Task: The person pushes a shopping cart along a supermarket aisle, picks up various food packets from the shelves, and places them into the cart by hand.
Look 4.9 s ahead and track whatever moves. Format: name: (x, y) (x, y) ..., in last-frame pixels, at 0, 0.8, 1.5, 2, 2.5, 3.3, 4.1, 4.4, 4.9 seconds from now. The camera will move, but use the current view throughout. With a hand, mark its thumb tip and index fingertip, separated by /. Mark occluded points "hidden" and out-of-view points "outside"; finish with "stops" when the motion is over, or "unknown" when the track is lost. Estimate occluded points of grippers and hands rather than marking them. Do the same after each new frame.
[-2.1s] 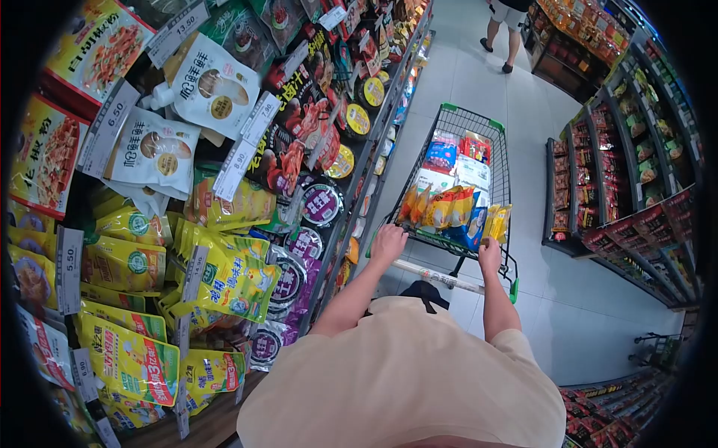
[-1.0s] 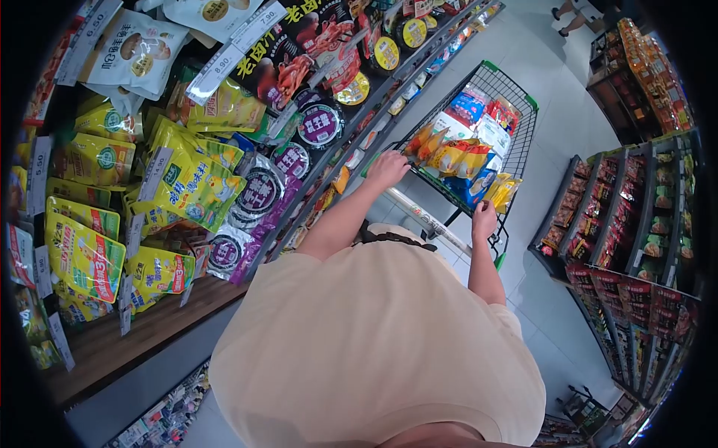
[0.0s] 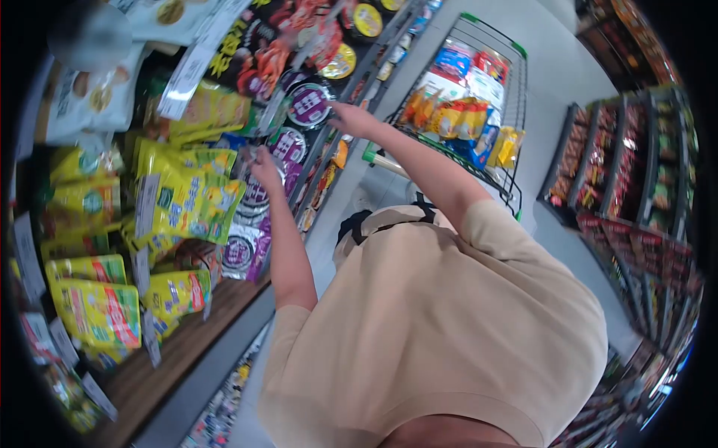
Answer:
bunch of green soup seasoning packets: (267, 119) (259, 122) (267, 121) (268, 119) (275, 120) (294, 121) (340, 142) (416, 109) (504, 86)
left hand: (264, 145)/(247, 148) (246, 130)/(251, 129) (244, 131)/(230, 131) (243, 132)/(228, 130) (241, 130)/(244, 131) (256, 134)/(264, 133) (293, 119)/(304, 119) (382, 65)/(391, 69) (511, 43)/(506, 47)
right hand: (330, 123)/(327, 102) (278, 104)/(280, 79) (276, 97)/(273, 95) (274, 86)/(270, 80) (274, 92)/(268, 89) (291, 95)/(292, 88) (363, 147)/(353, 121) (441, 111)/(434, 93) (530, 98)/(522, 95)

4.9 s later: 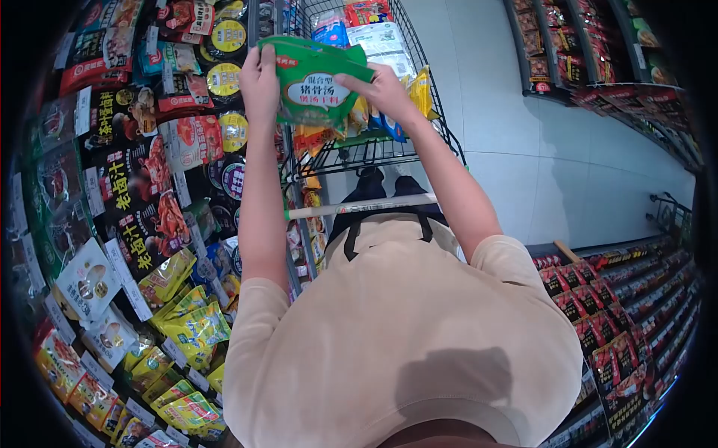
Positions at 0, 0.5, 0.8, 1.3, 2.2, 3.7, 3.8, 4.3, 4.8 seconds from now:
wire shopping cart with green trim: (365, 95) (365, 95) (365, 95) (365, 95) (365, 95) (352, 84) (349, 83) (343, 83) (334, 81)
bunch of green soup seasoning packets: (315, 85) (384, 36) (398, 53) (405, 64) (408, 61) (386, 41) stops
left hand: (268, 47)/(276, 50) outside/(379, 5) (399, 18)/(399, 21) (406, 37)/(399, 40) (420, 34)/(408, 26) (285, 164)/(282, 159) (286, 163)/(284, 160) (284, 161)/(283, 160) (280, 162)/(281, 160)
right hand: (338, 81)/(336, 77) (399, 35)/(404, 32) (410, 57)/(417, 58) (414, 68)/(422, 71) (424, 70)/(430, 63) (430, 127)/(434, 121) (429, 126)/(433, 120) (426, 117)/(430, 112) (421, 109)/(425, 104)

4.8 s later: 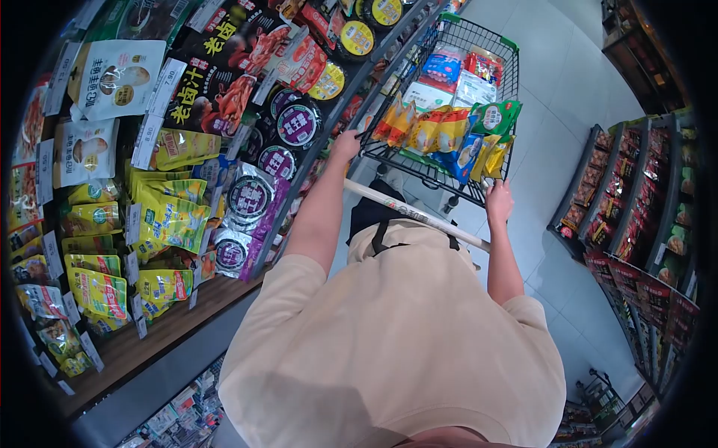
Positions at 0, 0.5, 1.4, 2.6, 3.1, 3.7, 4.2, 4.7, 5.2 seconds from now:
wire shopping cart with green trim: (447, 115) (447, 112) (457, 106) (468, 92) (478, 78) (458, 55) stops
left hand: (358, 140)/(358, 138) (360, 134)/(359, 130) (371, 120)/(370, 119) (384, 103)/(381, 103) (399, 92)/(396, 92) (309, 86)/(295, 88) (275, 73)/(268, 76) (272, 75)/(270, 78) (267, 73)/(267, 78)
right hand: (492, 186)/(497, 185) (494, 179)/(498, 179) (502, 174)/(505, 173) (508, 162)/(508, 163) (519, 145)/(520, 143) (361, 45)/(354, 37) (290, 42)/(292, 29) (288, 42)/(296, 40) (286, 44)/(292, 44)

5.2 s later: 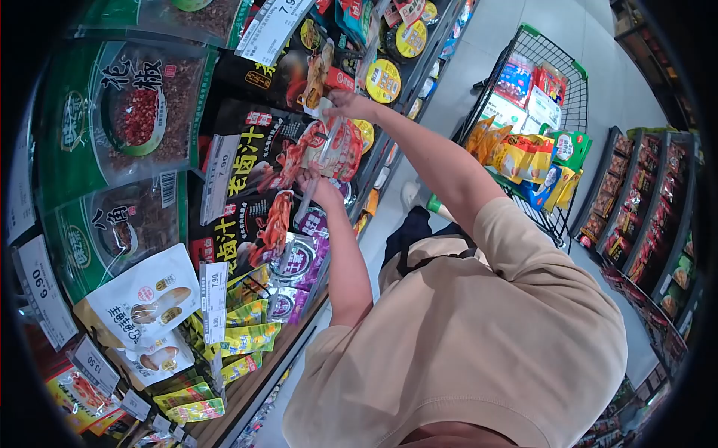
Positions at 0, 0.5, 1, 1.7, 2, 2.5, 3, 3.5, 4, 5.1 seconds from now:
red and white tomato soup base packet: (335, 149) (348, 153) (342, 155) (353, 155) (372, 161) (428, 153) (558, 88) (549, 109) (553, 126) (563, 133)
left hand: (309, 161)/(309, 165) (320, 164)/(311, 159) (320, 167)/(316, 159) (329, 172)/(326, 166) (347, 171)/(345, 167) (416, 132)/(416, 128) (580, 79)/(584, 79) (574, 117)/(558, 96) (571, 139)/(562, 116) (580, 142)/(577, 119)
right hand: (323, 114)/(330, 108) (326, 115)/(330, 110) (322, 120)/(323, 122) (349, 125)/(351, 122) (381, 128)/(385, 121) (464, 169)/(456, 153) (572, 123)/(567, 106) (559, 124)/(555, 127) (563, 143)/(558, 143) (574, 153)/(570, 154)

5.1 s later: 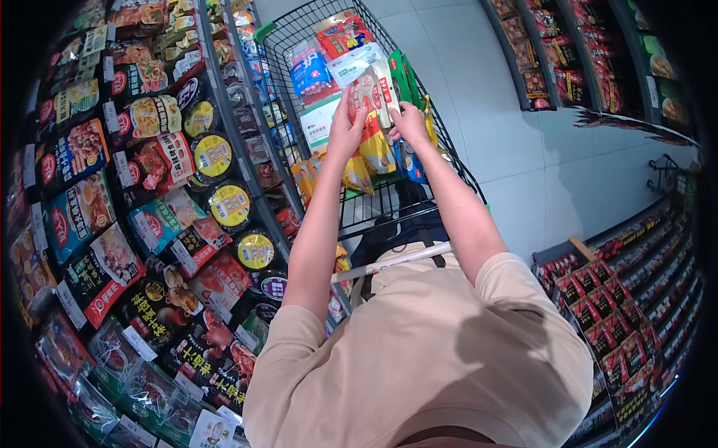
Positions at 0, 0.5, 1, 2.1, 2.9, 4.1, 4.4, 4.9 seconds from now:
wire shopping cart with green trim: (357, 129) (361, 126) (360, 114) (353, 114) (349, 112) (347, 100) (355, 106) (357, 126)
red and white tomato soup base packet: (369, 96) (373, 87) (375, 66) stops
left hand: (367, 109)/(347, 87) (293, 222)/(276, 211) (304, 233)/(296, 223) (305, 248)/(304, 239) (305, 250)/(301, 242) (306, 250)/(300, 241) (305, 252)/(301, 242) (306, 262)/(302, 255)
right hand: (391, 109)/(394, 108) (389, 123)/(392, 115) (403, 213)/(400, 205) (391, 197)/(397, 193) (389, 194)/(395, 188) (384, 186)/(391, 181) (386, 185)/(392, 181) (401, 235)/(399, 220)

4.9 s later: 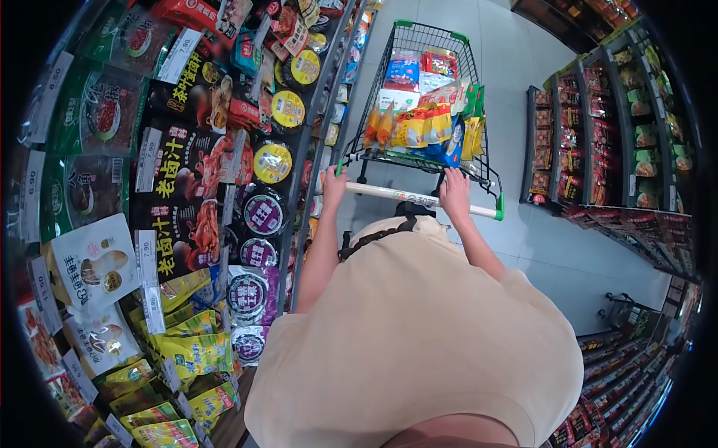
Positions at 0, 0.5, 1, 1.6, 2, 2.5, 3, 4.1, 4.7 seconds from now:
wire shopping cart with green trim: (426, 115) (409, 144) (410, 178) (411, 231) (401, 264) (378, 313) (359, 347) (361, 357) (322, 430)
left hand: (343, 172)/(341, 167) (328, 191)/(325, 187) (328, 215)/(324, 211) (323, 254)/(318, 248) (321, 283)/(317, 278) (312, 316)/(309, 309) (305, 342)/(302, 336) (303, 361)/(301, 354) (231, 426)/(220, 423)
right hand: (444, 182)/(447, 169) (429, 208)/(433, 196) (454, 232)/(459, 216) (445, 272)/(452, 256) (436, 298)/(443, 284) (419, 337)/(426, 324) (403, 368)/(411, 358) (404, 377)/(409, 368) (236, 414)/(227, 401)

